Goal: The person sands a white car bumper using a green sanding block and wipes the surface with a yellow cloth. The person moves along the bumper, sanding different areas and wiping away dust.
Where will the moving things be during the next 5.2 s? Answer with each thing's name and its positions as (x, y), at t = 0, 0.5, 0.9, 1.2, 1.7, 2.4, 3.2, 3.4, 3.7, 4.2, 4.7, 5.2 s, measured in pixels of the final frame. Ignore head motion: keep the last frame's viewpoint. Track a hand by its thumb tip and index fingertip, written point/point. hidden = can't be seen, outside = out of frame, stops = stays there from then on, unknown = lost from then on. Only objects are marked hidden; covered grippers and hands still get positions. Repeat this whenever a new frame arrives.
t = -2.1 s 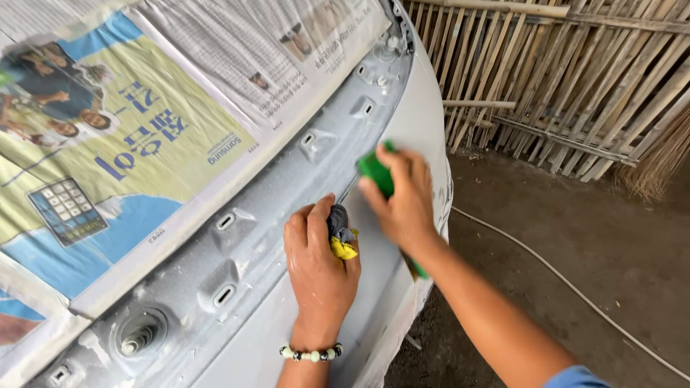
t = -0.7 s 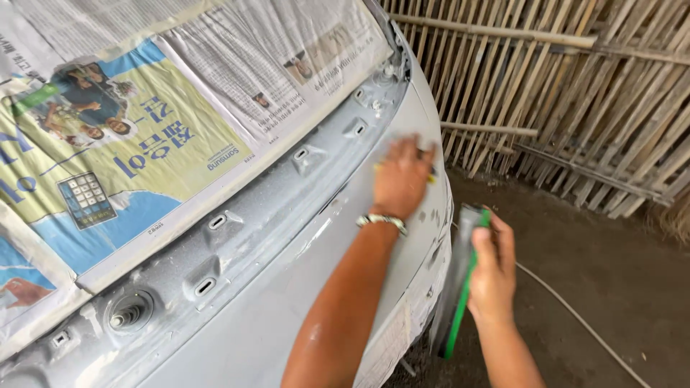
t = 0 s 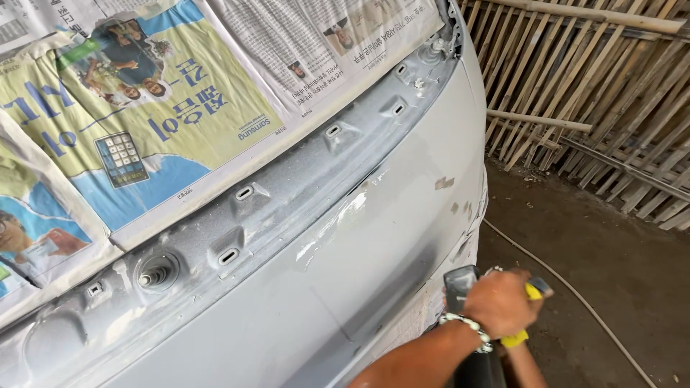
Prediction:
green sanding block with sandpaper: (472, 334) (492, 325) (407, 211) (389, 199) (411, 179) (474, 309) (476, 342) (471, 335) (486, 348) (439, 297) (418, 244) (399, 226)
yellow and gray cloth: (526, 302) (412, 235) (321, 212) (326, 199) (327, 200) (461, 192) (385, 224) (455, 185) (495, 265) (394, 255) (376, 274) (338, 277)
left hand: (542, 300)/(524, 284) (399, 240)/(409, 203) (332, 211)/(311, 185) (334, 199)/(315, 173) (339, 199)/(320, 175) (454, 186)/(471, 159) (375, 220)/(378, 185) (453, 184)/(452, 157) (501, 273)/(502, 254) (383, 256)/(370, 241) (371, 279)/(361, 241) (350, 280)/(340, 248)
right hand: (550, 304)/(533, 281) (495, 272)/(500, 260) (369, 205)/(388, 170) (355, 198)/(369, 163) (384, 154)/(404, 126) (506, 254)/(503, 242) (498, 283)/(465, 291) (491, 268)/(454, 276) (518, 281)/(497, 279) (438, 254)/(444, 225) (389, 234)/(408, 195) (363, 219)/(379, 179)

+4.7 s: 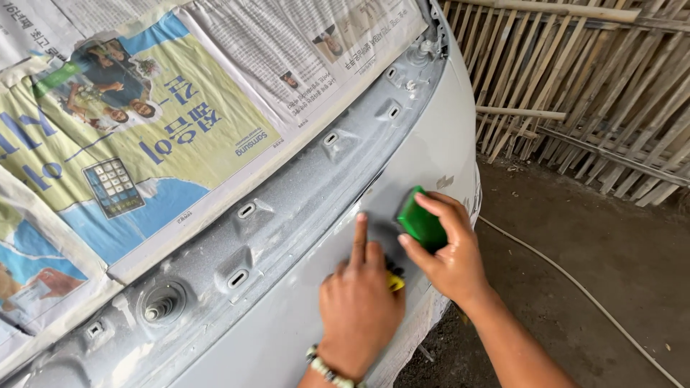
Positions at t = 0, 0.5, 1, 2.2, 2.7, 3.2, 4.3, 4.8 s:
green sanding block with sandpaper: (434, 242) (412, 226) (415, 224) (556, 266) (504, 339) outside (497, 254) (448, 231)
yellow and gray cloth: (394, 278) (359, 286) (364, 282) (524, 130) (529, 309) outside (448, 143) (398, 167)
left hand: (389, 284)/(373, 246) (372, 287)/(358, 255) (375, 282)/(361, 253) (513, 120)/(522, 96) (496, 288)/(514, 277) outside (461, 142)/(443, 129) (395, 176)/(404, 144)
right hand: (404, 235)/(418, 194) (373, 223)/(387, 180) (376, 218)/(390, 177) (541, 221)/(534, 209) (483, 289)/(473, 300) outside (492, 189)/(469, 198) (432, 214)/(446, 187)

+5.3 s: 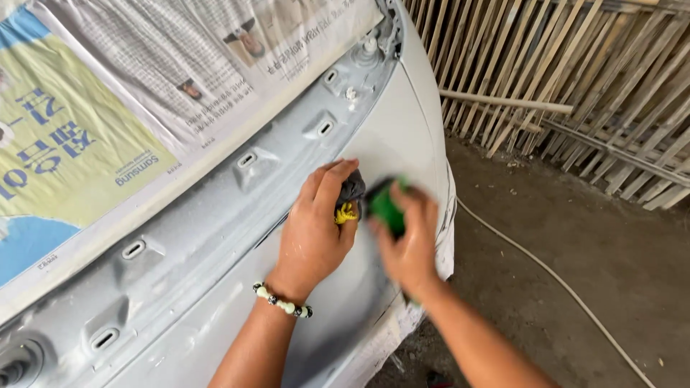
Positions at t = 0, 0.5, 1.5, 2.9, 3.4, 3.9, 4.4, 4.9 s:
green sanding block with sandpaper: (397, 232) (393, 248) (427, 223) (427, 237) (418, 249) (424, 231) (441, 209) (426, 229)
yellow and gray cloth: (348, 199) (362, 203) (376, 206) (379, 206) (377, 206) (377, 207) (380, 207) (384, 203)
left hand: (349, 211)/(353, 164) (360, 220)/(363, 163) (370, 213)/(386, 169) (373, 212)/(390, 169) (372, 208)/(386, 169) (372, 208)/(384, 167) (376, 205)/(388, 168) (378, 203)/(391, 165)
right hand: (375, 219)/(397, 185) (374, 233)/(393, 195) (407, 193)/(427, 165) (413, 204)/(429, 182) (392, 235)/(409, 205) (407, 202)/(429, 172) (428, 166)/(451, 144) (409, 199)/(430, 173)

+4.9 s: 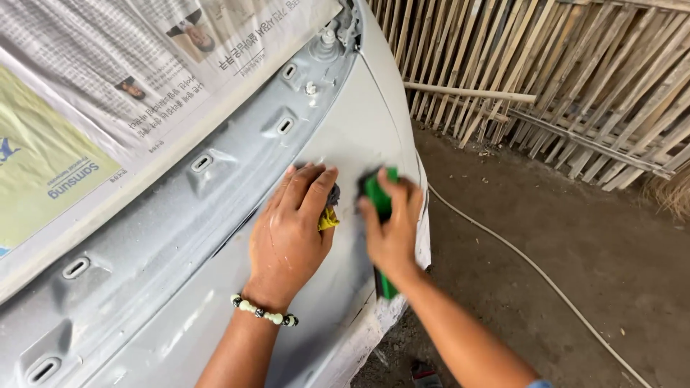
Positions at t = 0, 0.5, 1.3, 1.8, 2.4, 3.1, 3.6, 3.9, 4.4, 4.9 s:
green sanding block with sandpaper: (382, 231) (379, 230) (389, 208) (431, 247) (433, 320) (351, 236) (361, 255) (359, 261) (366, 240) (359, 237)
yellow and gray cloth: (328, 209) (326, 214) (332, 214) (347, 201) (370, 257) (281, 233) (299, 226) (304, 226) stops
left hand: (324, 209)/(331, 170) (323, 214)/(329, 175) (328, 217)/(334, 174) (342, 195)/(335, 167) (369, 251)/(380, 227) (288, 231)/(283, 191) (303, 225)/(297, 183) (308, 227)/(303, 183) (310, 229)/(306, 187) (315, 238)/(305, 186)
right hand: (364, 201)/(382, 173) (365, 194)/(383, 165) (371, 170)/(391, 143) (457, 179)/(416, 190) (431, 259)/(399, 268) (323, 239)/(319, 205) (339, 246)/(341, 208) (333, 265)/(333, 231) (345, 217)/(360, 183) (333, 235)/(336, 196)

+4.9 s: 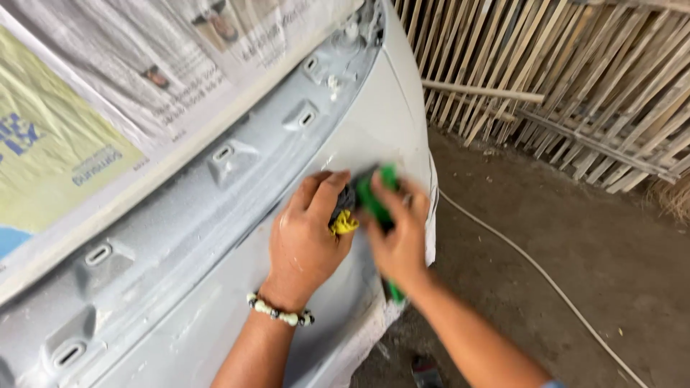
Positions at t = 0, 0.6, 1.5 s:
green sanding block with sandpaper: (386, 228) (395, 227) (402, 215)
right hand: (359, 226)/(366, 187) (370, 218)/(382, 186) (378, 196)/(396, 163)

